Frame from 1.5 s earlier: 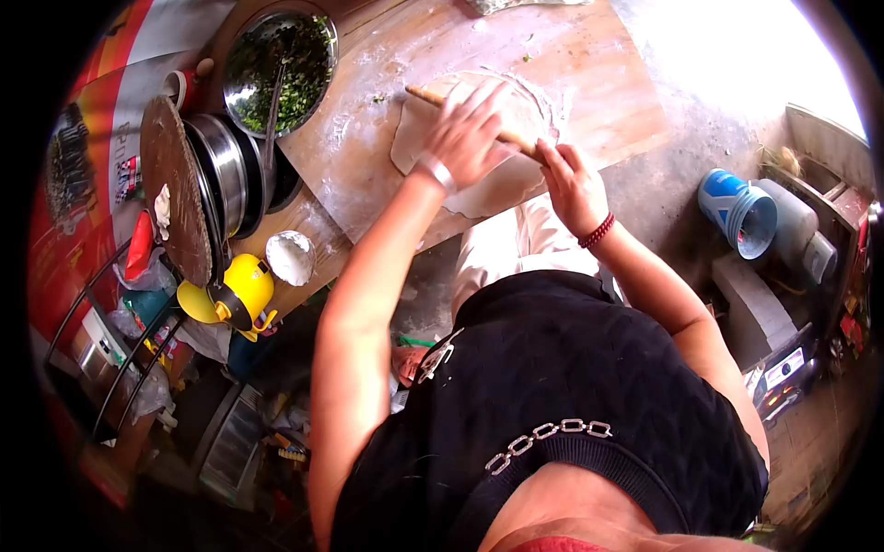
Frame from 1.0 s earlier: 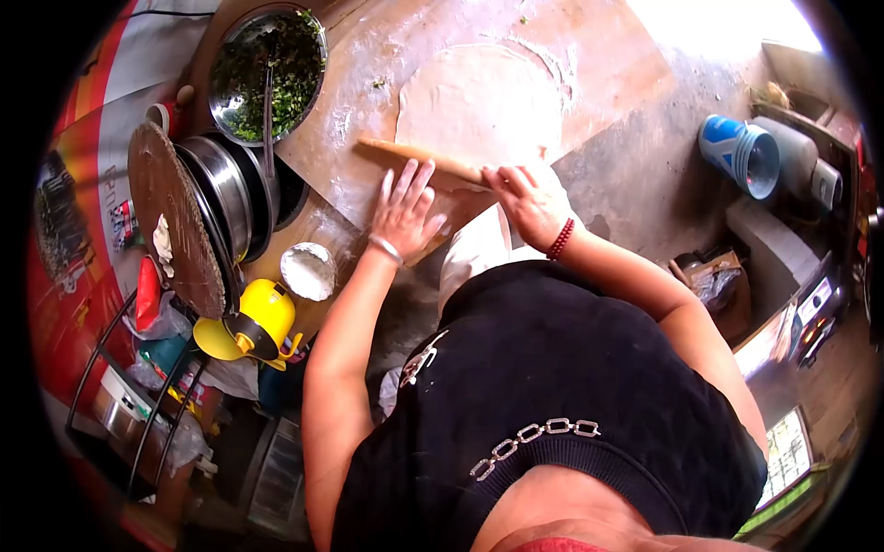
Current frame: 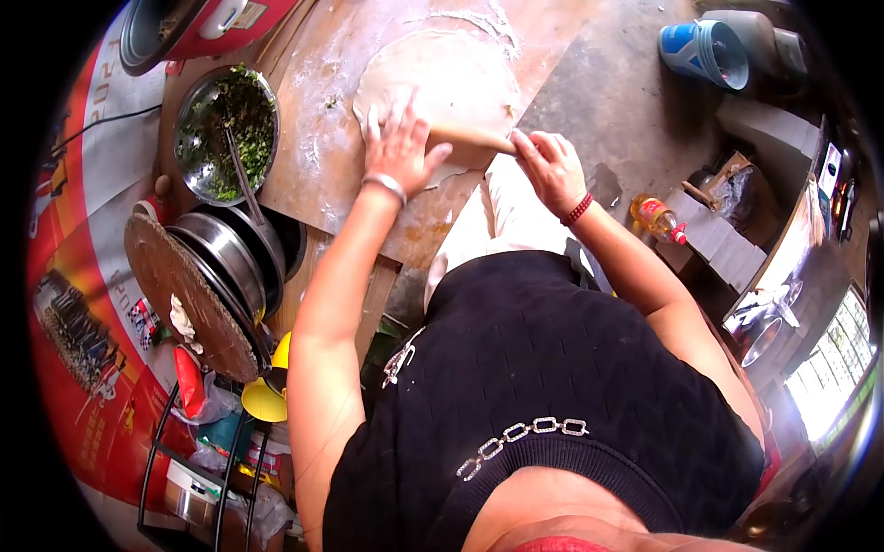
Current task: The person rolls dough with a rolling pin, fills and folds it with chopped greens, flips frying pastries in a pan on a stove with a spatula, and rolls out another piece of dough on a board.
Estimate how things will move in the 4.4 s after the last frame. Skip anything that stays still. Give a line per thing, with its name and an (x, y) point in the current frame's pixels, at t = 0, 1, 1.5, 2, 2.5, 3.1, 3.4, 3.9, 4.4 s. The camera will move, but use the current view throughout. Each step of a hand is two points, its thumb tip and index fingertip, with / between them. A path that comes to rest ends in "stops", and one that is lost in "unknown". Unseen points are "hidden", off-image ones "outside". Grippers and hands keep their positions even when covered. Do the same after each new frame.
wooden rolling pin: (459, 135) outside outside stops
round rolled dough sheet: (439, 99) (445, 101) (419, 115) (403, 115) (409, 102) stops
steel bowl of chopped greens: (226, 134) (226, 134) (226, 134) (226, 134) (226, 134) (226, 134) (227, 133) (237, 146) (288, 173)
pair of dark chopsticks: (243, 179) (243, 179) (243, 179) (243, 179) (241, 162) (280, 163) (261, 141) (272, 151) (388, 195)
left hand: (445, 146)/(425, 111) (364, 93)/(352, 93) (331, 130)/(322, 133) (313, 143)/(305, 156) (250, 193)/(249, 193) (265, 191)/(290, 185) (254, 171)/(260, 157) (276, 189)/(282, 170) (328, 223)/(318, 201)
right hand: (523, 158)/(515, 134) (507, 5)/outside (454, 18)/outside (427, 92)/(399, 63) (409, 98)/(378, 75) (282, 174)/(265, 169) (264, 157)/(258, 145) (299, 172)/(278, 159) (426, 211)/(402, 204)

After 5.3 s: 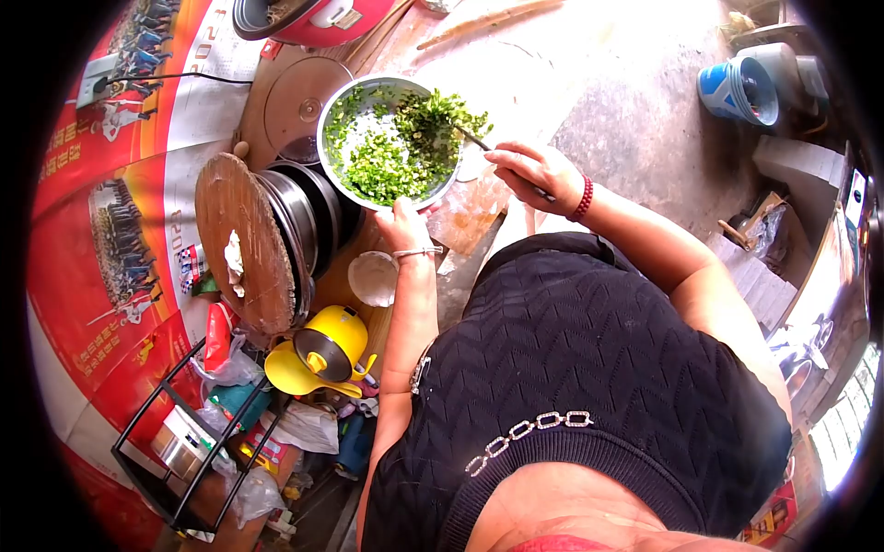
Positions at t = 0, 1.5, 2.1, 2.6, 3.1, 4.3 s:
steel bowl of chopped greens: (389, 144) (385, 155) (385, 158) (383, 159) (366, 160) (312, 113)
pair of dark chopsticks: (486, 149) (488, 147) (477, 186) (501, 147) (433, 155) (344, 123)
portion of chopped green filling: (447, 117) (465, 107) stops
left hand: (407, 198)/(391, 180) (397, 212)/(374, 195) (399, 208)/(385, 191) (395, 210)/(382, 194) (380, 212)/(373, 193) (351, 158)/(354, 161)
right hand: (506, 174)/(491, 157) (510, 174)/(497, 155) (501, 213)/(487, 199) (523, 171)/(509, 154) (455, 189)/(440, 168) (515, 104)/(505, 91)

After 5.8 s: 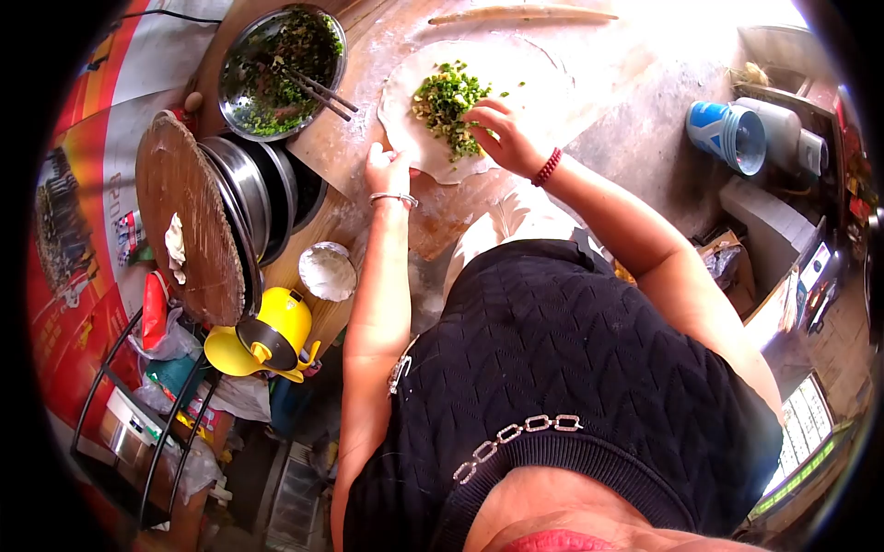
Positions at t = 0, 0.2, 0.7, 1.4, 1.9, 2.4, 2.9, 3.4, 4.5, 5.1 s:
round rolled dough sheet: (453, 110) (454, 112) (450, 109) (456, 102) (461, 101) (482, 110) (488, 107) (461, 105) (456, 113) (456, 113)
portion of chopped green filling: (450, 106) (446, 109) (442, 103) (474, 98) (474, 98) (474, 98) (474, 98) (474, 98) (467, 107) (473, 107)
left hand: (409, 147)/(394, 150) (410, 149)/(396, 151) (409, 156)/(393, 154) (422, 150)/(412, 146) (405, 109)/(392, 107) (478, 62)/(474, 52) (485, 85)/(485, 71) (406, 125)/(416, 122) (474, 102)/(459, 75) (484, 106)/(473, 81)
right hand: (473, 129)/(469, 123) (453, 109)/(448, 101) (457, 105)/(447, 104) (437, 176)/(442, 161) (463, 155)/(460, 148) (511, 124)/(519, 121) (523, 119)/(530, 122) (447, 176)/(436, 162) (490, 124)/(482, 109) (501, 111)/(494, 96)

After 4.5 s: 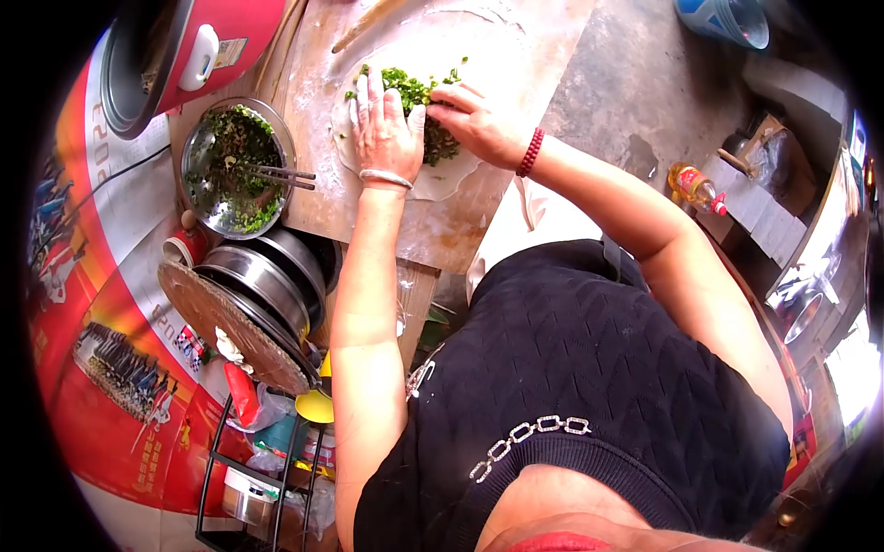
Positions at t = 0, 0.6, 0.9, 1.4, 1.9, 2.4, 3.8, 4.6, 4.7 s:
round rolled dough sheet: (416, 127) (416, 127) (416, 127) (416, 127) (416, 127) (416, 127) (410, 112) (429, 107) (429, 108)
portion of chopped green filling: (418, 115) (425, 111) (425, 104) (415, 102) (405, 107) (402, 108) (419, 84) stops
left hand: (422, 106)/(392, 86) (436, 104)/(413, 83) (448, 118)/(429, 94) (437, 155)/(421, 143) (411, 188)/(393, 180) (388, 194)/(370, 188) (366, 145)/(352, 144) (401, 96)/(426, 71) (399, 98)/(412, 71)
right hand: (449, 122)/(432, 112) (452, 103)/(436, 91) (467, 99)/(451, 90) (468, 99)/(452, 90) (451, 117)/(422, 101) (396, 115)/(378, 101) (423, 169)/(423, 162) (448, 104)/(446, 93) (448, 102)/(445, 90)

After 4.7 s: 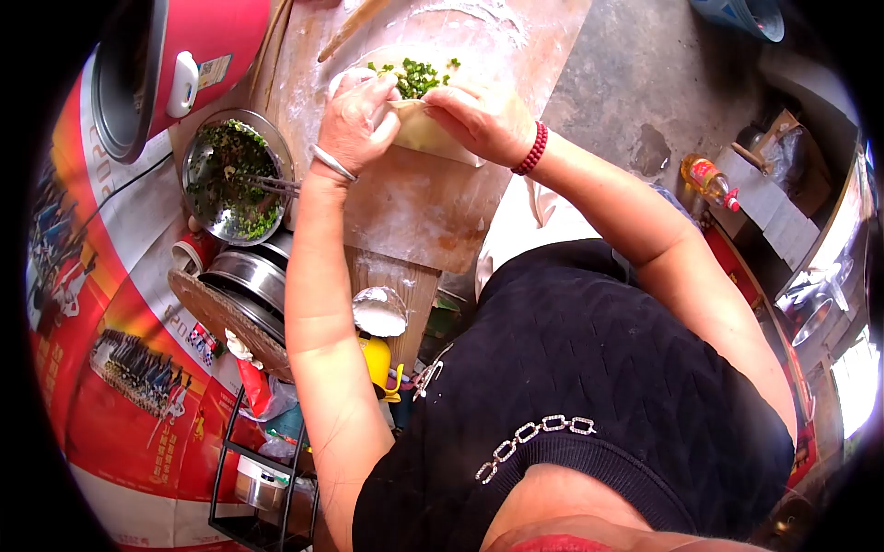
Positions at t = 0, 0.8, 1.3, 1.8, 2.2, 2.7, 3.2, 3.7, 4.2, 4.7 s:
round rolled dough sheet: (417, 116) (427, 98) (421, 97) (419, 91) (405, 93) (406, 101) (407, 100) (410, 94) (409, 99) (413, 102)
left hand: (387, 107)/(398, 79) (407, 83)/(398, 73) (455, 104)/(432, 74) (495, 166)/(482, 137) (490, 164)/(470, 145) (423, 151)/(401, 134) (407, 111)/(378, 88) (408, 97)/(384, 76) (389, 106)/(363, 86) (365, 96)/(337, 81)
right hand: (436, 110)/(431, 99) (463, 69)/(462, 59) (501, 61)/(498, 51) (495, 84)/(494, 74) (444, 47)/(439, 12) (437, 32)/(433, 3) (411, 43)/outside (388, 49)/outside (379, 49)/outside (357, 61)/(343, 59)

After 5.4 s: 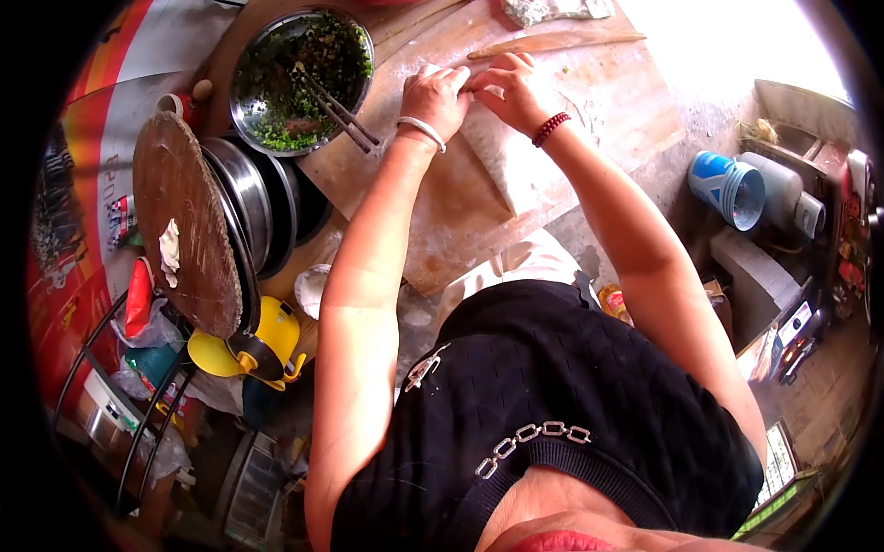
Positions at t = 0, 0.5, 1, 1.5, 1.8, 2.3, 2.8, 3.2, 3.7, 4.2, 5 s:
left hand: (467, 95)/(465, 74) (462, 93)/(457, 74) (452, 95)/(438, 80) (452, 90)/(435, 92) (430, 87)/(427, 84) (451, 155)/(443, 145) (454, 158)/(443, 148) (456, 158)/(443, 147) (455, 157)/(446, 138) stops
right hand: (479, 92)/(479, 85) (479, 80)/(482, 76) (469, 84)/(481, 72) (460, 80)/(482, 71) (475, 68)/(488, 69) (447, 71)/(438, 54) (410, 56)/(418, 43) (402, 58)/(412, 43) (405, 35)/(418, 27) (477, 38)/(443, 55) (545, 177)/(576, 143)

